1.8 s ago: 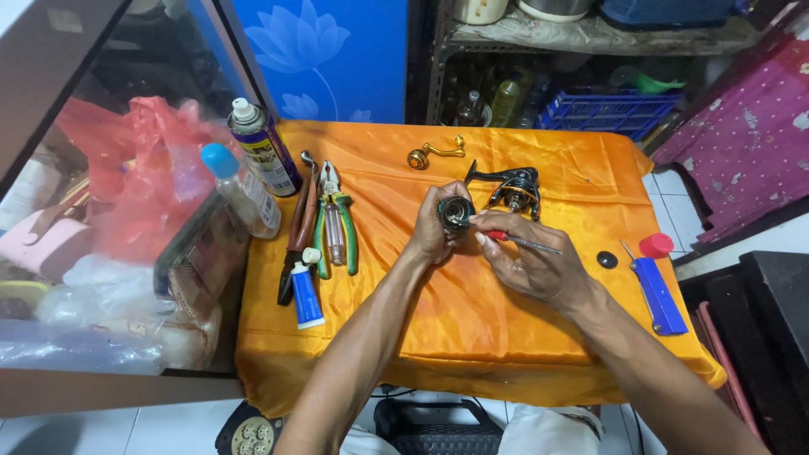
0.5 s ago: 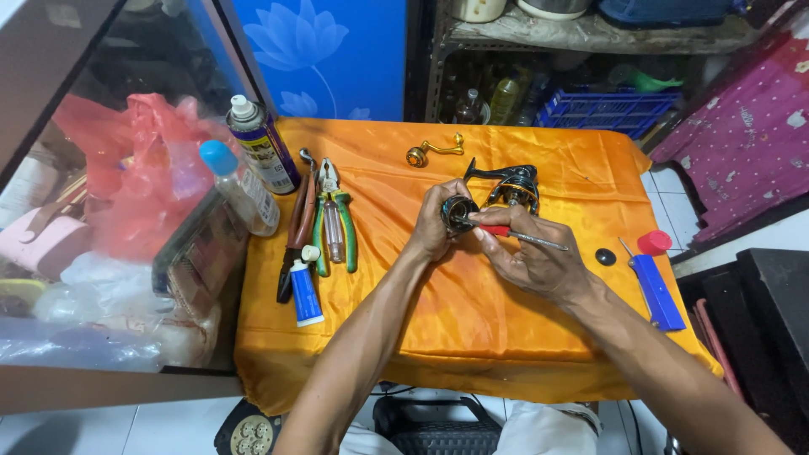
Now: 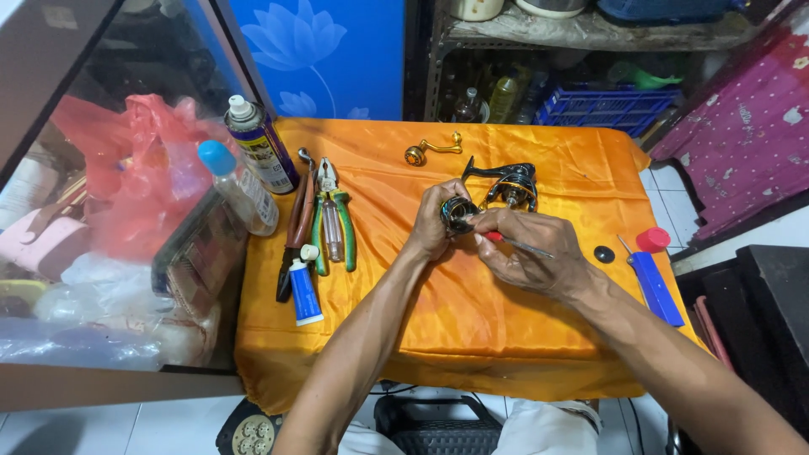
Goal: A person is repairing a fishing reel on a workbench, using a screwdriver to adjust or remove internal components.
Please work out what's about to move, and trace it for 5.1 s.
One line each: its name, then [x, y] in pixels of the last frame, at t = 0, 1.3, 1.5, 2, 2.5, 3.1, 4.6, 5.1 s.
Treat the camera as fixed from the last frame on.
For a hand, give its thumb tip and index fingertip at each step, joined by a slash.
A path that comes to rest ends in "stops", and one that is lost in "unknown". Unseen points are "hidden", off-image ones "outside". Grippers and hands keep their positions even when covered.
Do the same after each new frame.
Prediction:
red-handled screwdriver: [508, 240] [512, 239] [512, 238] [526, 231] [511, 252] [514, 232] [520, 228] [522, 236]
left hand: [456, 188]/[468, 201] [456, 188]/[468, 201] [458, 188]/[470, 203] [453, 186]/[467, 199] [453, 187]/[465, 201] [456, 189]/[467, 205] [463, 198]/[473, 220] [468, 207]/[475, 231]
right hand: [478, 238]/[482, 234] [477, 236]/[488, 231] [480, 236]/[489, 231] [494, 228]/[500, 221] [476, 240]/[481, 241] [489, 233]/[487, 233] [495, 237]/[478, 233] [501, 244]/[480, 240]

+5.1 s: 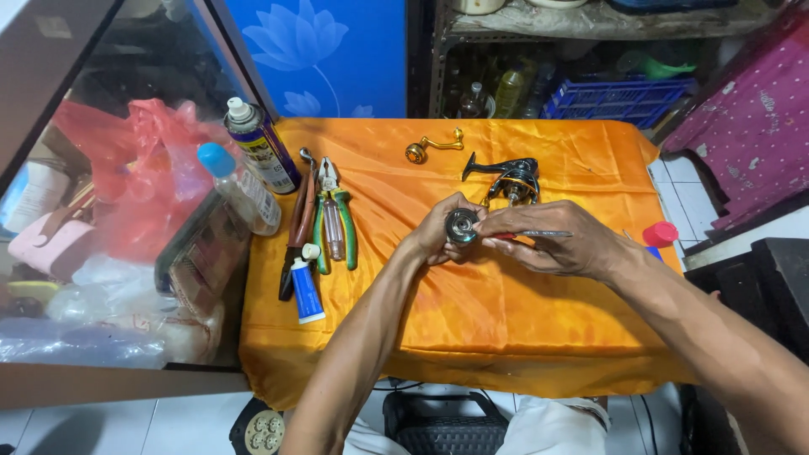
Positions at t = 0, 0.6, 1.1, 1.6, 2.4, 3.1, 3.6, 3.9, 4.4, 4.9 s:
red-handled screwdriver: [521, 234] [517, 260] [530, 234] [522, 235] [514, 223] [513, 220] [520, 225] [516, 217] [528, 216] [538, 224]
left hand: [469, 205]/[476, 229] [471, 201]/[481, 226] [472, 201]/[483, 224] [472, 204]/[483, 228] [472, 204]/[479, 222] [473, 208]/[482, 225] [471, 205]/[478, 224] [474, 209]/[470, 235] [470, 198]/[483, 219] [473, 175]/[487, 214]
right hand: [500, 243]/[479, 239] [489, 254]/[475, 241] [503, 241]/[488, 234] [497, 242]/[484, 239] [493, 227]/[479, 221] [493, 233]/[477, 232] [494, 236]/[480, 232] [495, 229]/[478, 229] [497, 231]/[487, 226] [497, 230]/[494, 223]

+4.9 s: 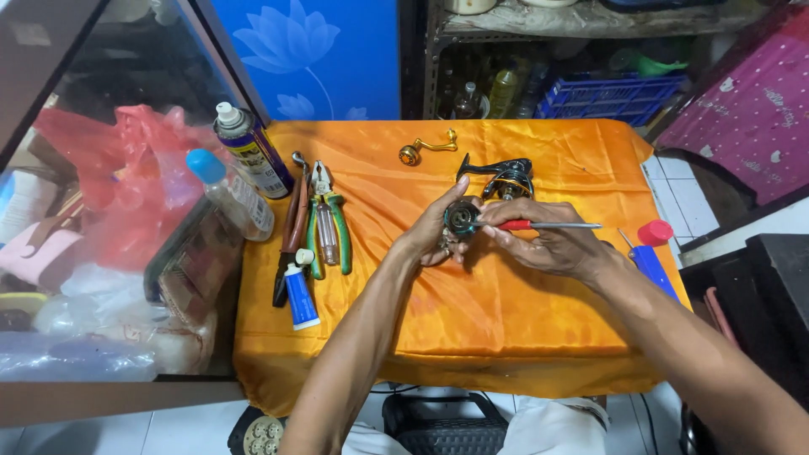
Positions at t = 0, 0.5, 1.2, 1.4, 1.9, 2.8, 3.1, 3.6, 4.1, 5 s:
red-handled screwdriver: [533, 225] [548, 231] [516, 213] [510, 211] [510, 206] [516, 208] [513, 221] [517, 226] [515, 229] [522, 214]
left hand: [468, 176]/[482, 215] [469, 176]/[482, 215] [470, 197]/[477, 231] [470, 193]/[475, 229] stops
right hand: [493, 232]/[489, 225] [500, 230]/[501, 226] [486, 224]/[483, 223] [484, 225]/[480, 222] [482, 222]/[475, 215] [485, 219]/[478, 211] [484, 230]/[475, 230] [488, 229]/[479, 225] stops

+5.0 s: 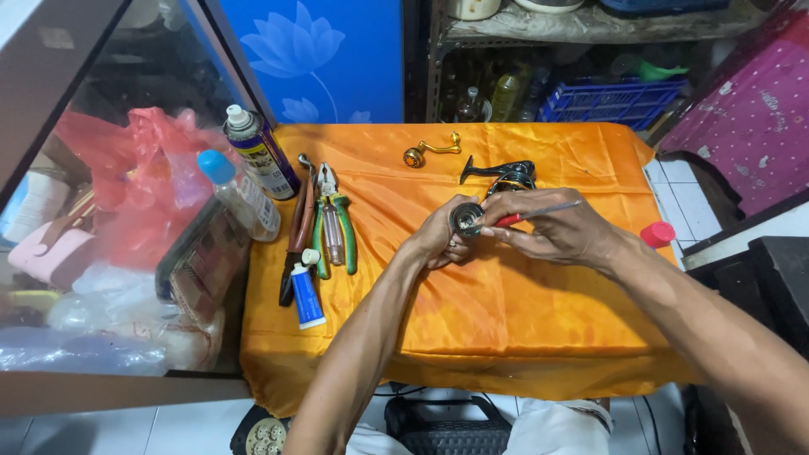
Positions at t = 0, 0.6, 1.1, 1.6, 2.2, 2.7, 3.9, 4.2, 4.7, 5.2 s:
red-handled screwdriver: [525, 215] [509, 207] [518, 205] [510, 209] [517, 204] [517, 209] [520, 202] [523, 206] [510, 206] [515, 202]
right hand: [492, 231]/[485, 230] [483, 224]/[473, 225] [488, 223]/[478, 217] [481, 224]/[475, 221] [482, 220]/[480, 213] [487, 226]/[479, 221] [480, 215]/[481, 208] [485, 220]/[482, 212] [481, 219]/[475, 215] [478, 214]/[477, 207]

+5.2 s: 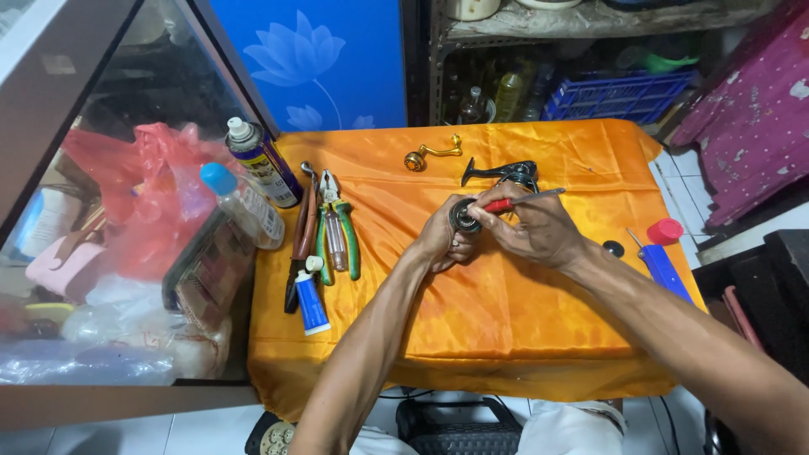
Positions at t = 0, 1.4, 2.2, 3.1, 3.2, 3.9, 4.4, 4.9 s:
red-handled screwdriver: [514, 202] [521, 210] [502, 216] [541, 188] [529, 190] [514, 201] [541, 200] [534, 221]
right hand: [478, 215]/[476, 208] [478, 210]/[483, 207] [473, 215]/[476, 211] [495, 199]/[493, 192] [485, 200]/[483, 192] [479, 202]/[481, 197] [494, 200]/[490, 199] [501, 219]/[491, 216]

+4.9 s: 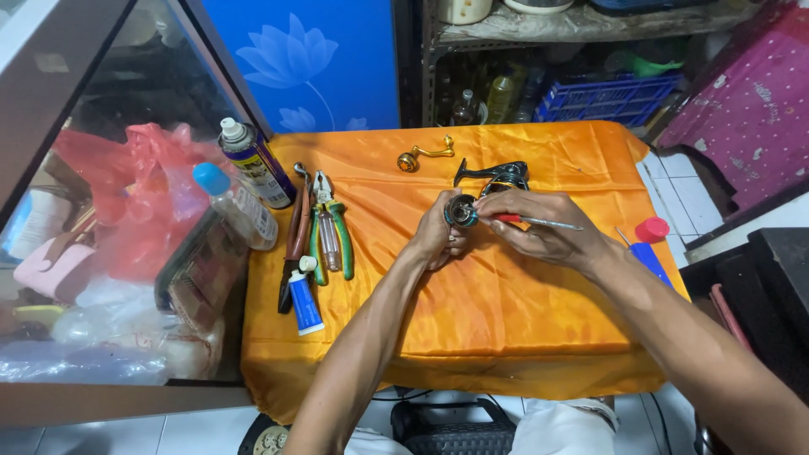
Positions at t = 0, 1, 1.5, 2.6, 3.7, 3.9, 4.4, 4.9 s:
red-handled screwdriver: [523, 220] [525, 230] [523, 235] [523, 242] [524, 233] [527, 229] [521, 224] [522, 225]
left hand: [458, 187]/[459, 222] [466, 192]/[469, 213] [462, 191]/[465, 217] [462, 193]/[466, 218] [461, 190]/[472, 215] stops

